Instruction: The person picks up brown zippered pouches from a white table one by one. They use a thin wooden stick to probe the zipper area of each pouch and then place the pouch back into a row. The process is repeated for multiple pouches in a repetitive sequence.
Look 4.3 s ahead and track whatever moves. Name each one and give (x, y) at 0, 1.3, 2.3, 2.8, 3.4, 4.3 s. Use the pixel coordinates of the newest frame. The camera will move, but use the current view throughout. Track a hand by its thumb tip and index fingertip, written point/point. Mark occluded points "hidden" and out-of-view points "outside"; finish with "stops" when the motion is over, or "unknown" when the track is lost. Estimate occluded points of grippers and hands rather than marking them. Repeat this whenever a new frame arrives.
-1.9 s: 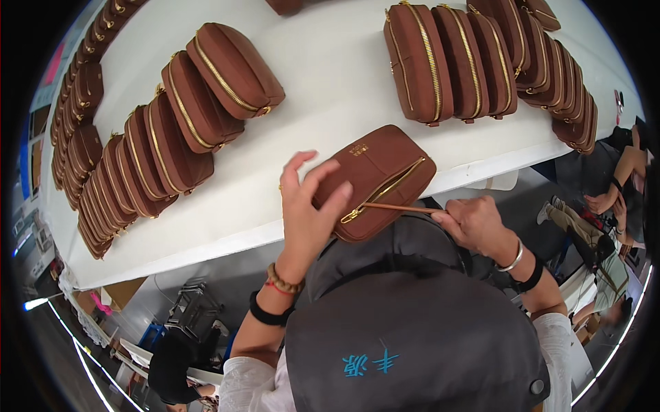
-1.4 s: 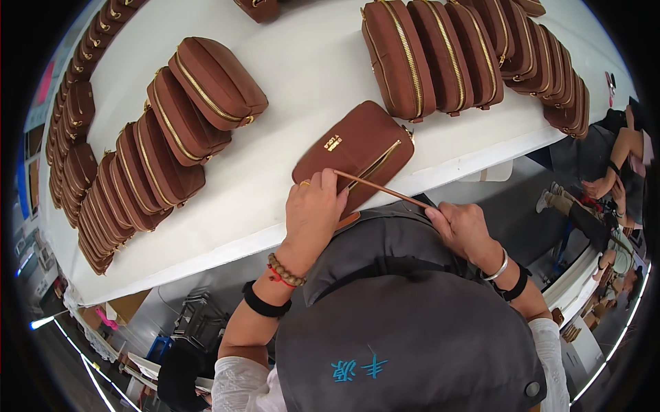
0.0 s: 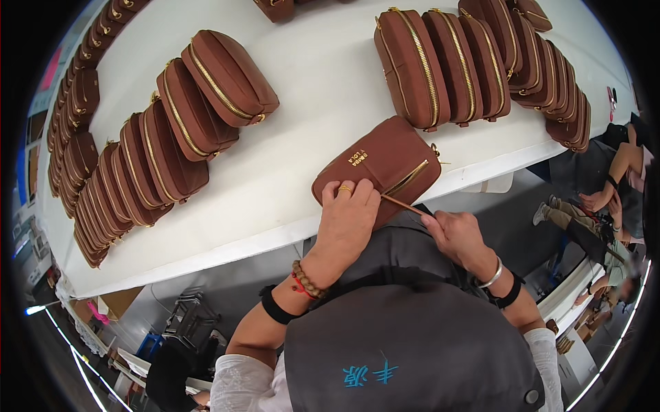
brown zippered pouch: (377, 168) (377, 172) (372, 173) (369, 172) (367, 173) (355, 167)
right hand: (423, 218)/(440, 231) (418, 218)/(436, 230) (408, 213)/(430, 216) (421, 211)/(444, 210) (420, 216)/(441, 222) (415, 214)/(434, 222)

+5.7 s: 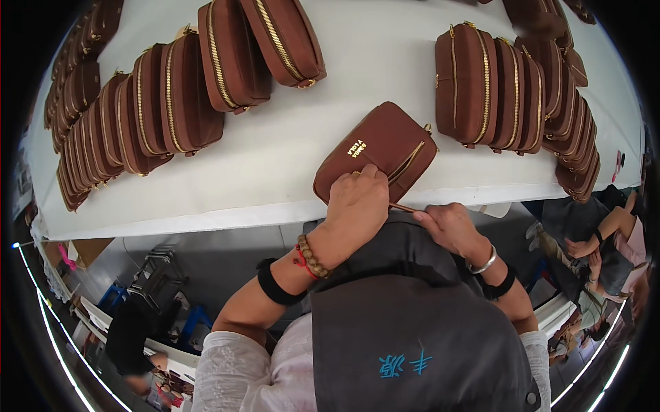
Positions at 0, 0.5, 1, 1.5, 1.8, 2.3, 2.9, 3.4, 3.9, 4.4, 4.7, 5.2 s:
thin wooden stick: (400, 207) (406, 202) (411, 204) (408, 205) (409, 204) (390, 216) (482, 165) (488, 146) (479, 138) (458, 101) (462, 97) (466, 119)
brown zippered pouch: (375, 158) (384, 162) (385, 164) (385, 165) (384, 164) (360, 167) (411, 172) (419, 191) (420, 190) (409, 182) (404, 173) (405, 184)
left hand: (377, 191)/(376, 191) (383, 200)/(382, 199) (348, 160)/(349, 142) (340, 175)/(342, 146) (339, 175)/(337, 142) (351, 153)/(339, 120) (390, 213)/(348, 103) (403, 148)/(404, 105) (382, 128)/(399, 108) (407, 148)/(385, 85) (389, 191)/(346, 128) (379, 242)/(341, 157)
right hand: (417, 214)/(433, 223) (410, 208)/(429, 219) (435, 221)/(448, 234) (426, 221)/(438, 236) (426, 220)/(438, 236) (416, 226)/(436, 232) (458, 239)/(472, 170) (445, 231)/(458, 152) (442, 227)/(453, 153) (442, 193)/(439, 150) (438, 185)/(439, 146) (442, 191)/(437, 157)

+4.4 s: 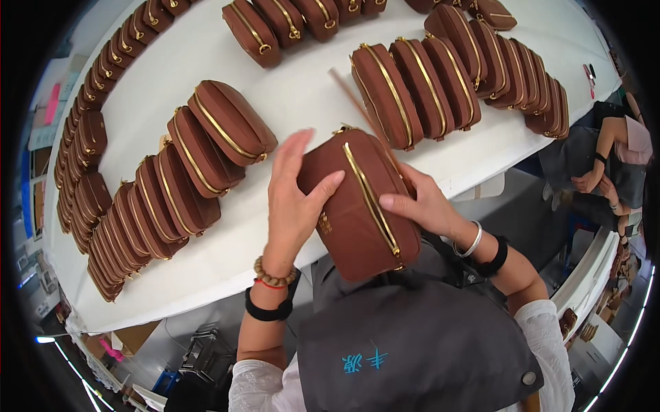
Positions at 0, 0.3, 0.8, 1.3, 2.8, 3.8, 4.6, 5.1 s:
thin wooden stick: (371, 122) (373, 116) (384, 132) (387, 134) (330, 193) (335, 163) (321, 161) (337, 145)
brown zippered pouch: (357, 204) (353, 198) (357, 207) (359, 208) (311, 227) (323, 216) (323, 225) (327, 223)
left hand: (341, 180)/(308, 140) (342, 217)/(301, 181) (350, 259)/(306, 205) (353, 277)/(308, 209) (282, 227)/(259, 180) (321, 237)/(296, 212) (317, 245)/(292, 225) (325, 243)/(300, 223)
right hand: (383, 201)/(380, 167) (378, 196)/(379, 164) (384, 200)/(381, 173) (390, 200)/(383, 173) (367, 229)/(383, 216) (355, 196)/(368, 198) (349, 190)/(355, 183) (352, 182)/(364, 184)

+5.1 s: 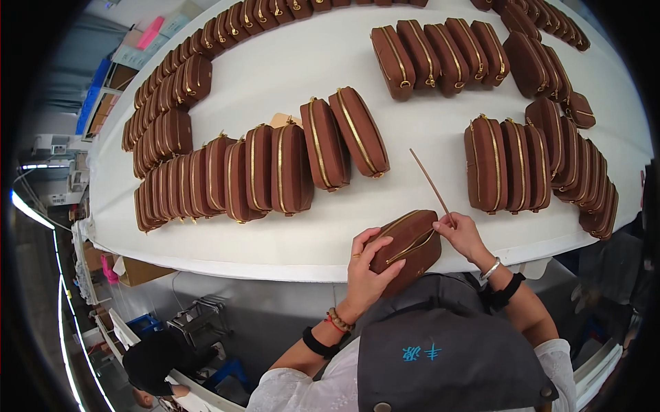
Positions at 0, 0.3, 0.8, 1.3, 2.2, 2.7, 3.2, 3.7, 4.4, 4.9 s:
thin wooden stick: (432, 186) (438, 187) (412, 203) (400, 200) (448, 151) (479, 148) (444, 166) (464, 149) (475, 140) (477, 156)
brown zippered pouch: (405, 248) (406, 250) (410, 249) (424, 206) (445, 186) (462, 165) stops
brown zippered pouch: (360, 132) (360, 132) (360, 132) (360, 132) (360, 132) (360, 132) (367, 126) (411, 175) (414, 226) (409, 219)
left hand: (402, 263)/(390, 239) (404, 265)/(394, 241) (410, 270)/(403, 248) (415, 250)/(416, 230) (448, 207)/(425, 179) (473, 191)/(443, 156) (382, 145)/(350, 118) (390, 223)/(355, 169) (392, 249)/(405, 256) (337, 197)/(333, 174)
right hand: (435, 223)/(441, 227) (436, 220)/(439, 229) (431, 243)/(434, 247) (420, 247)/(422, 250) (453, 196)/(463, 198) (474, 197)/(480, 194) (445, 221)/(453, 217) (443, 212)/(449, 178) (484, 200)/(454, 193) (467, 237)/(451, 191)

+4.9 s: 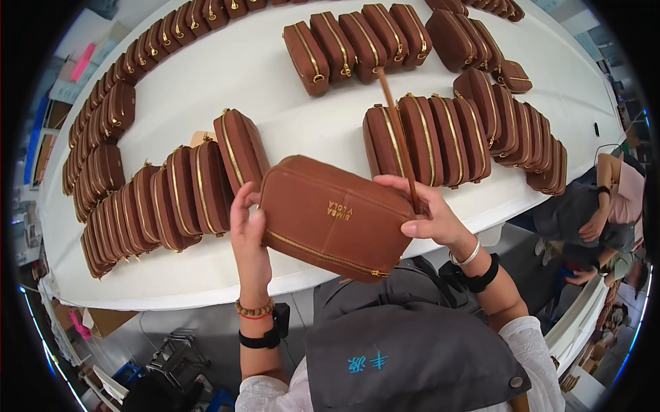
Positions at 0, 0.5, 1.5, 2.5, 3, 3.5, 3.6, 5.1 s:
thin wooden stick: (399, 139) (369, 168) (361, 165) (347, 162) (350, 152) (329, 159) (330, 158) (303, 93)
brown zippered pouch: (336, 218) (340, 237) (333, 212) (333, 158) (353, 160) (342, 159) stops
brown zippered pouch: (241, 152) (241, 152) (241, 152) (241, 152) (241, 152) (257, 163) (256, 166) (297, 205)
left hand: (257, 210)/(252, 186) (293, 206)/(287, 188) (320, 207)/(267, 181) (328, 182)/(360, 177) (338, 174)/(353, 160) (241, 183)/(208, 164) (237, 192)/(210, 172) (307, 277)/(248, 233)
right hand: (401, 226)/(377, 180) (392, 234)/(377, 205) (375, 237)/(371, 202) (375, 210)/(382, 181) (368, 208)/(379, 176) (363, 208)/(366, 182) (363, 207)/(367, 181) (368, 191)/(343, 169)

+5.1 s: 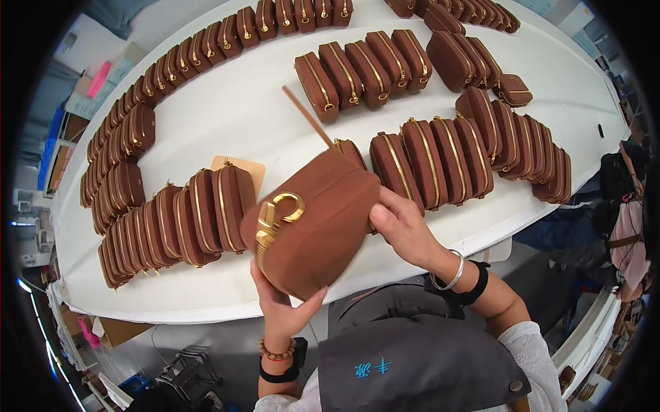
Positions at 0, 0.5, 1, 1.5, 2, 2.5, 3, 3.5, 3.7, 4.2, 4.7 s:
thin wooden stick: (315, 124) (374, 147) (344, 177) (342, 181) (346, 186) (348, 194) (335, 209) (332, 196) (323, 190) (326, 196) (303, 210)
brown zippered pouch: (311, 222) (347, 263) (351, 274) (347, 275) (349, 282) (354, 286) (348, 293) (329, 279) (311, 252) (331, 206) (332, 192)
left hand: (321, 289)/(267, 248) (309, 283)/(264, 247) (286, 268)/(296, 251) (287, 276)/(298, 245) (302, 281)/(311, 255) (289, 275)/(308, 251) (281, 279)/(305, 267) (284, 280)/(298, 271) (283, 273)/(298, 262) (321, 219)/(323, 206) (324, 199)/(319, 187)
right hand: (373, 208)/(353, 190) (409, 230)/(374, 195) (372, 236)/(374, 217) (374, 247)/(375, 210) (376, 250)/(377, 216) (377, 235)/(378, 227) (369, 233)/(368, 242) (350, 229)/(350, 226) (334, 235)/(336, 204) (354, 238)/(352, 209) (347, 241)/(342, 225)

